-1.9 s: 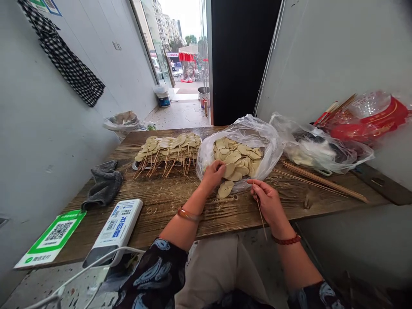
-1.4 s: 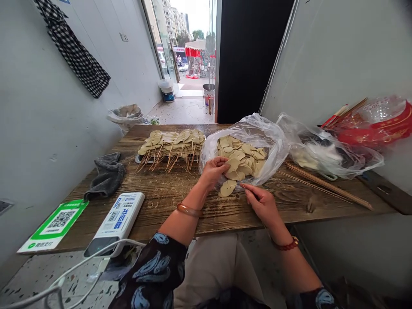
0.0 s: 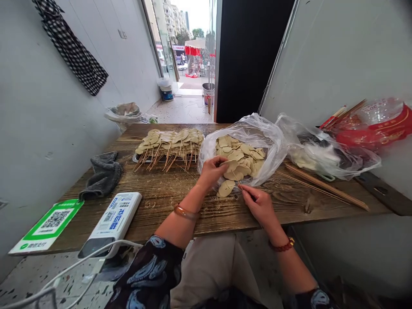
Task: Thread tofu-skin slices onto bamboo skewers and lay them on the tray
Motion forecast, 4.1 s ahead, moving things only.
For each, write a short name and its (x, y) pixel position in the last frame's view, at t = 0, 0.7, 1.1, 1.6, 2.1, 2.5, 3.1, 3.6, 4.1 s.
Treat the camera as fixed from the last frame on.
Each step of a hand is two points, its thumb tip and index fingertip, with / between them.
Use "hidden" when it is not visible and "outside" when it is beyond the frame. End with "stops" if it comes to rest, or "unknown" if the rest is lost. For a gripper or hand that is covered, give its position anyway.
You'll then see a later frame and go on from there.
thin bamboo skewer: (248, 195) (248, 193) (247, 193) (249, 193) (248, 192) (248, 192) (253, 196) (257, 199) (256, 198)
oval tofu-skin slice: (232, 166) (232, 166) (233, 166) (235, 167) (243, 173) (239, 171) (247, 179) (251, 177) (250, 177)
left hand: (231, 166)/(230, 164) (231, 165)/(229, 164) (233, 167)/(230, 166) (232, 168)/(231, 166) (239, 176)/(237, 174) (239, 169)/(235, 176) (243, 174)/(242, 178) (230, 177)/(231, 174) (230, 173)/(231, 173)
right hand: (243, 192)/(237, 186) (244, 192)/(238, 186) (244, 192)/(238, 185) (244, 191)/(239, 187) (246, 189)/(241, 189) (246, 189)/(242, 190) (250, 188)/(246, 187) (254, 186)/(250, 184) (253, 186)/(249, 184)

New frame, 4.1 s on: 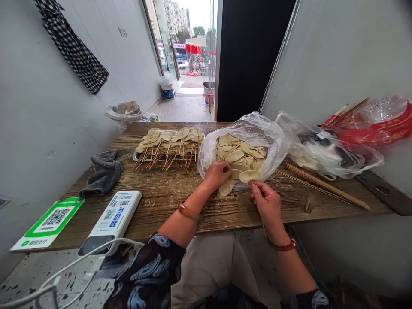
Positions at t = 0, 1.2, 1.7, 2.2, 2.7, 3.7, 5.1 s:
oval tofu-skin slice: (250, 176) (239, 183) stops
left hand: (230, 172)/(231, 172) (222, 158)/(220, 155) (223, 158)/(222, 158) (223, 160)/(221, 157) (223, 160)/(222, 158) (229, 163)/(227, 161) (226, 164)/(226, 163)
right hand: (253, 186)/(249, 184) (244, 192)/(239, 192) stops

